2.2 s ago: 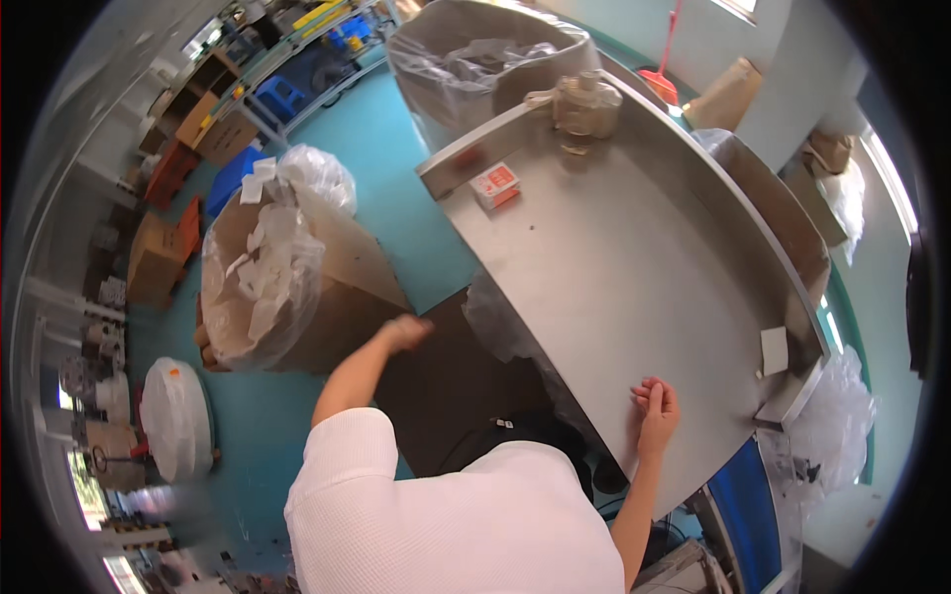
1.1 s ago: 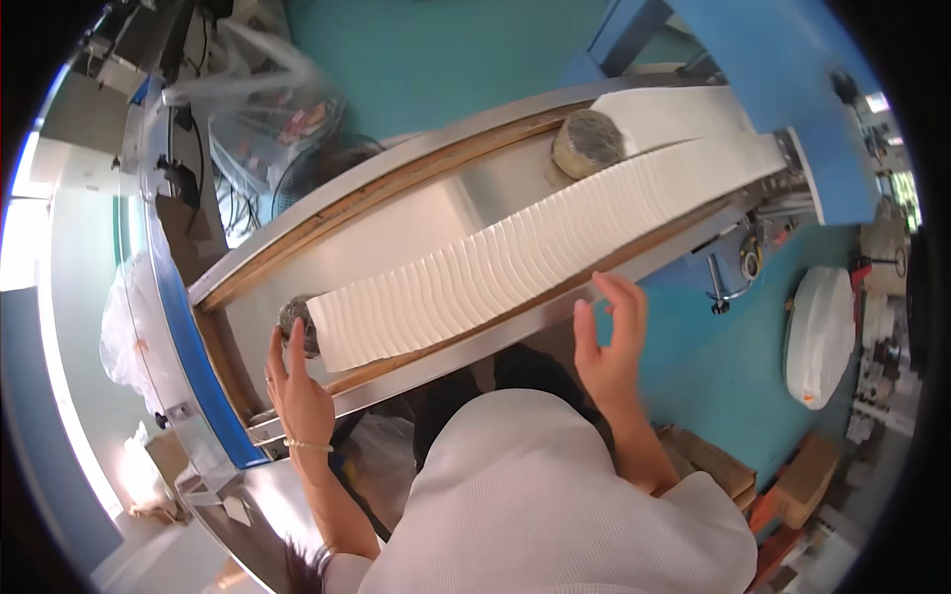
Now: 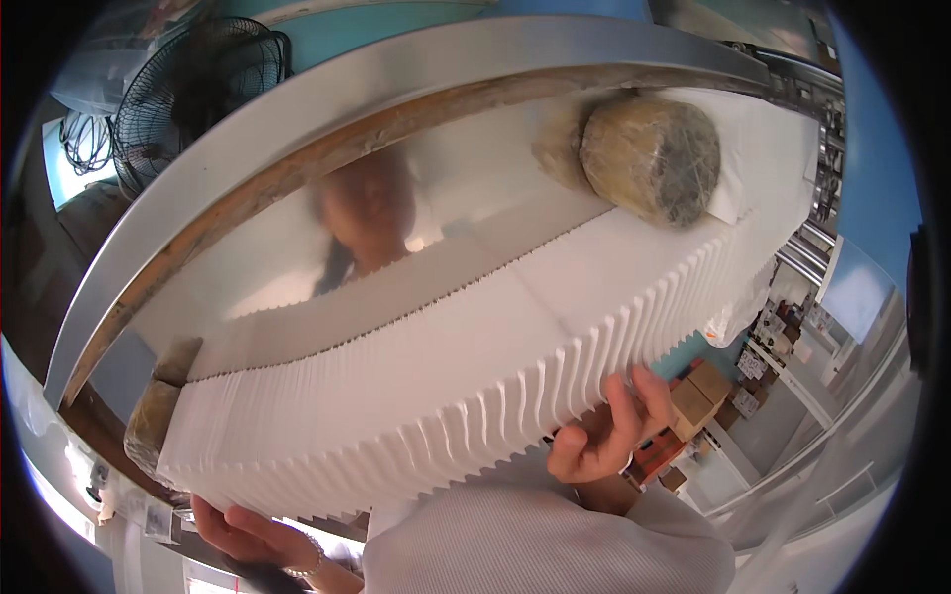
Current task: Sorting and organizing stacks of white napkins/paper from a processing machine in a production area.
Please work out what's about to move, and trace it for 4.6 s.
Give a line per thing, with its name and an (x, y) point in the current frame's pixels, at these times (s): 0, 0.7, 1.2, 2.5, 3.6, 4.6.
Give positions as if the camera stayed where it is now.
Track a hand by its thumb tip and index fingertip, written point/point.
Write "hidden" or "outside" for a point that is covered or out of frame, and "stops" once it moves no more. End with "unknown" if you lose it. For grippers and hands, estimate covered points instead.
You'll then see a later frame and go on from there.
long row of white folded napkins: (416, 394) (443, 364) (428, 356) (238, 460) (232, 519) (259, 530)
tape-wrapped cylindrical weight: (153, 426) (121, 406) stops
left hand: (220, 510)/(189, 488) (198, 425)/(153, 386) (211, 448)/(172, 398) (188, 522)/(134, 488) (290, 534)/(294, 505) (303, 552)/(326, 554)
right hand: (577, 438)/(614, 381) (667, 297)/(706, 286) (660, 306)/(706, 298) (370, 468)/(403, 369) (305, 539)/(318, 518) (217, 528)/(196, 505)

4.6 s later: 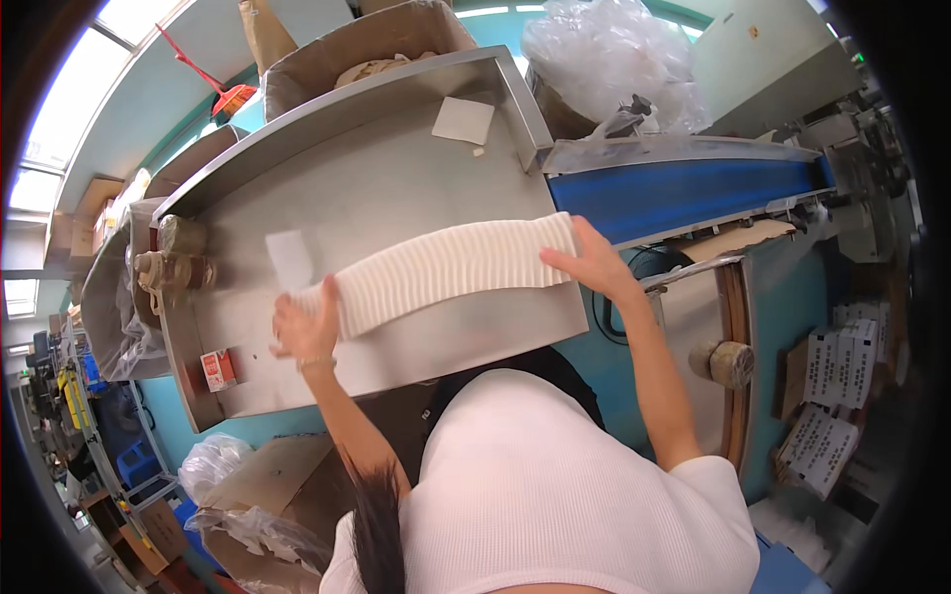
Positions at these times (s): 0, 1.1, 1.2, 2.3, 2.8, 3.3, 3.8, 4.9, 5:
long row of white folded napkins: (450, 264) (428, 279) (425, 281) (433, 278) (430, 279) (438, 278) (437, 278) (436, 276) (445, 276)
small white napkin stack: hidden (577, 241) (579, 242) (769, 178) (769, 178) (769, 178) hidden hidden hidden
small white napkin stack: hidden hidden hidden hidden (579, 244) (627, 195) (627, 195) hidden hidden
left hand: (333, 278)/(285, 296) (309, 331)/(263, 341) (309, 330)/(263, 340) (324, 319)/(274, 328) (336, 316)/(285, 324) (344, 314)/(291, 321) unknown
right hand: (546, 252)/(562, 235) (568, 256)/(559, 255) (576, 250)/(567, 249) (567, 245)/(559, 246) (585, 237)/(575, 243) (575, 248)/(567, 248) (565, 247)/(557, 244) (580, 223)/(571, 229) (570, 224)/(561, 232)

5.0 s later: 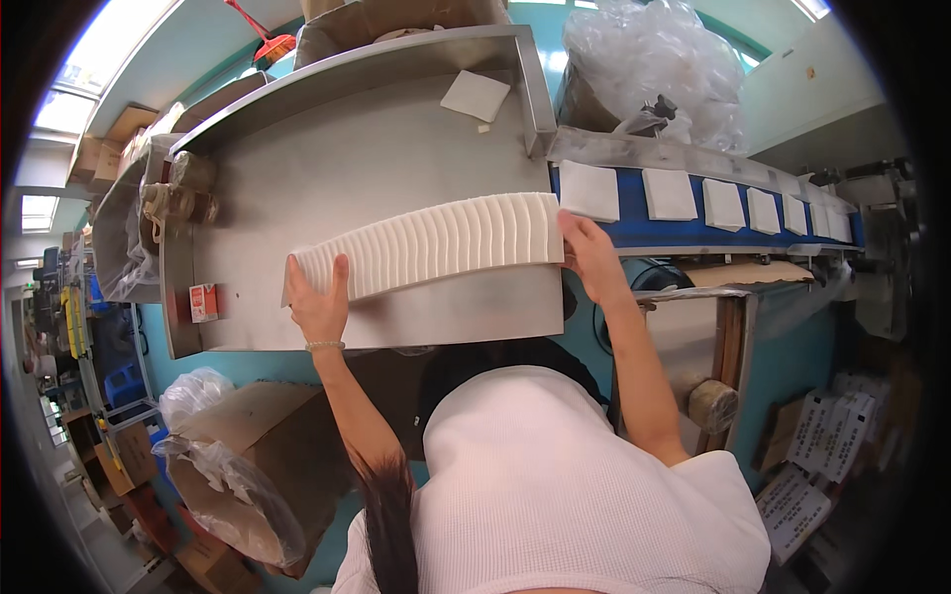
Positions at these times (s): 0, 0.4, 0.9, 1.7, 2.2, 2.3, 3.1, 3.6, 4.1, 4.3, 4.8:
small white napkin stack: hidden (580, 187) (676, 194) hidden hidden hidden hidden hidden hidden hidden hidden
small white napkin stack: hidden hidden hidden (562, 217) (625, 187) (625, 187) (625, 187) hidden hidden hidden hidden
small white napkin stack: hidden hidden hidden hidden (566, 220) (574, 187) (574, 187) hidden hidden hidden hidden
small white napkin stack: hidden hidden hidden hidden hidden hidden (537, 236) (676, 199) (676, 199) (676, 199) hidden
small white napkin stack: hidden hidden hidden hidden hidden hidden hidden (538, 239) (619, 190) (619, 190) hidden
small white napkin stack: hidden hidden hidden hidden hidden hidden hidden hidden hidden (512, 221) (556, 210)
left hand: (340, 257)/(288, 257) (348, 258)/(294, 255) (355, 254)/(300, 250) (323, 253)/(303, 251) (284, 255)/(294, 266) (276, 262)/(292, 275) (309, 259)/(302, 248) (371, 256)/(315, 232) (375, 267)/(326, 238) (375, 266)/(327, 237) (378, 276)/(329, 245)
right hand: (564, 215)/(556, 221) (571, 216)/(564, 218) (560, 214)/(544, 222) (564, 231)/(559, 230) (567, 231)/(558, 229) (553, 214)/(545, 221) (539, 236)/(534, 231) (544, 232)/(537, 235) (508, 235)/(498, 236) (513, 219)/(503, 213) (551, 229)/(545, 229)

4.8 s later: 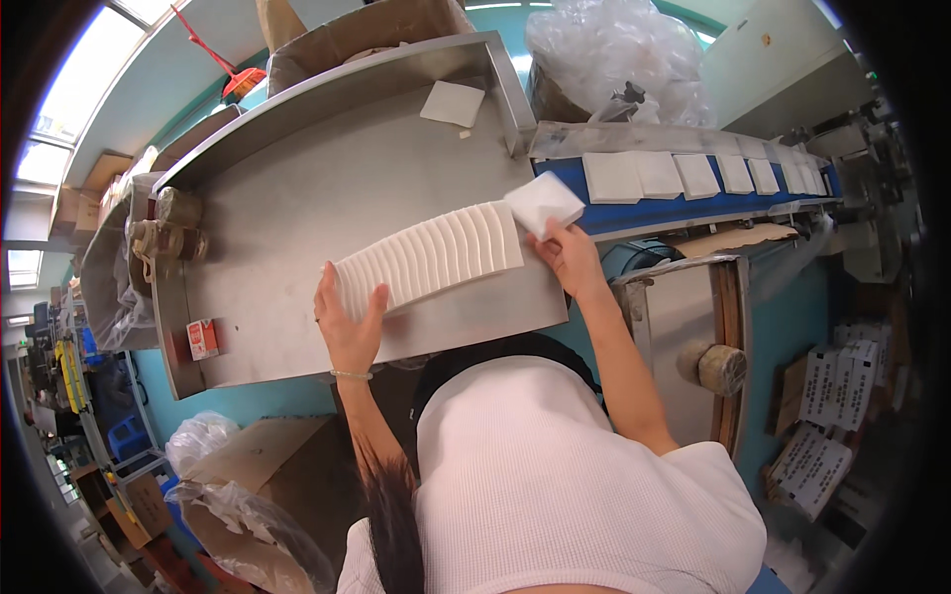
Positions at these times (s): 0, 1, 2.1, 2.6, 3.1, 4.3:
long row of white folded napkins: (428, 255) hidden (447, 237) (442, 240) (446, 240) (450, 234)
small white napkin stack: hidden (547, 215) (690, 175) (690, 175) hidden hidden
small white napkin stack: hidden hidden (555, 191) (653, 176) (653, 176) hidden
right hand: (542, 224)/(536, 225) (551, 225)/(542, 226) (549, 208)/(540, 214) (520, 233)/(512, 233) (517, 233)/(514, 222) (509, 215)/(497, 222)

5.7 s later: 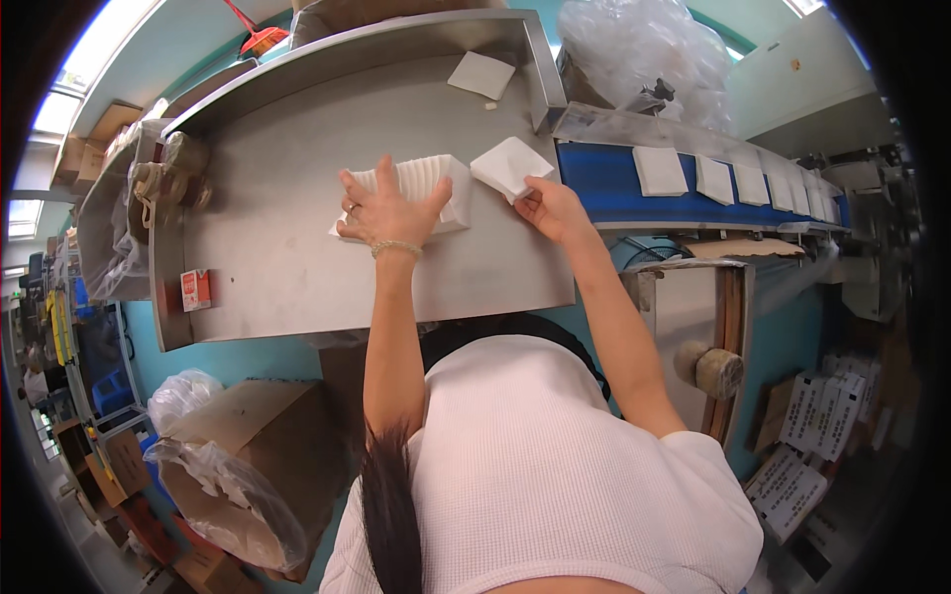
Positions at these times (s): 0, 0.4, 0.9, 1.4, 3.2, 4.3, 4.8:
long row of white folded napkins: (409, 196) (430, 199) (483, 212) (474, 208) (466, 208) (454, 206) (479, 212)
small white napkin stack: (510, 166) (490, 128) stops
small white napkin stack: hidden hidden hidden hidden hidden (569, 163) (651, 169)
left hand: (443, 188)/(384, 161) (462, 196)/(404, 166) (502, 217)/(444, 171) (432, 204)/(387, 193) (508, 236)/(454, 179) (484, 230)/(439, 183) (498, 227)/(423, 184)
right hand: (527, 173)/(517, 177) (469, 187)/(480, 198) (539, 192)/(531, 201) (560, 193)/(547, 200) (525, 215)/(514, 221) (559, 181)/(540, 191) (531, 214)/(512, 222)

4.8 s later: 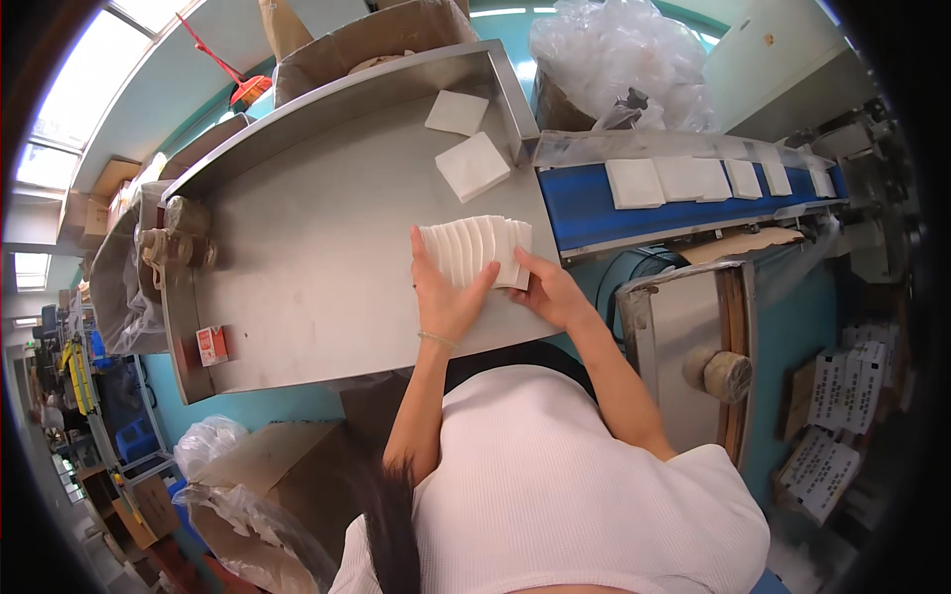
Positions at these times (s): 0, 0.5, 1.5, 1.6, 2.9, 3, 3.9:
long row of white folded napkins: (470, 251) (470, 250) (477, 252) (481, 252) (461, 254) (464, 254) (495, 255)
small white napkin stack: (519, 254) (729, 177) (729, 177) (729, 177) hidden hidden hidden
small white napkin stack: hidden hidden (547, 219) (560, 205) (728, 179) (728, 179) hidden
small white napkin stack: hidden hidden hidden hidden (505, 214) (528, 197) (654, 179)
left hand: (489, 264)/(412, 231) (479, 257)/(433, 235) (507, 272)/(446, 236) (507, 271)/(448, 237) (479, 266)/(446, 248) (480, 266)/(444, 246) (509, 263)/(485, 233)
right hand: (521, 246)/(505, 255) (501, 236)/(498, 237) (548, 235)/(536, 239) (563, 224)/(548, 231) (513, 229)/(499, 235) (532, 211)/(517, 215) (505, 250)/(503, 251)

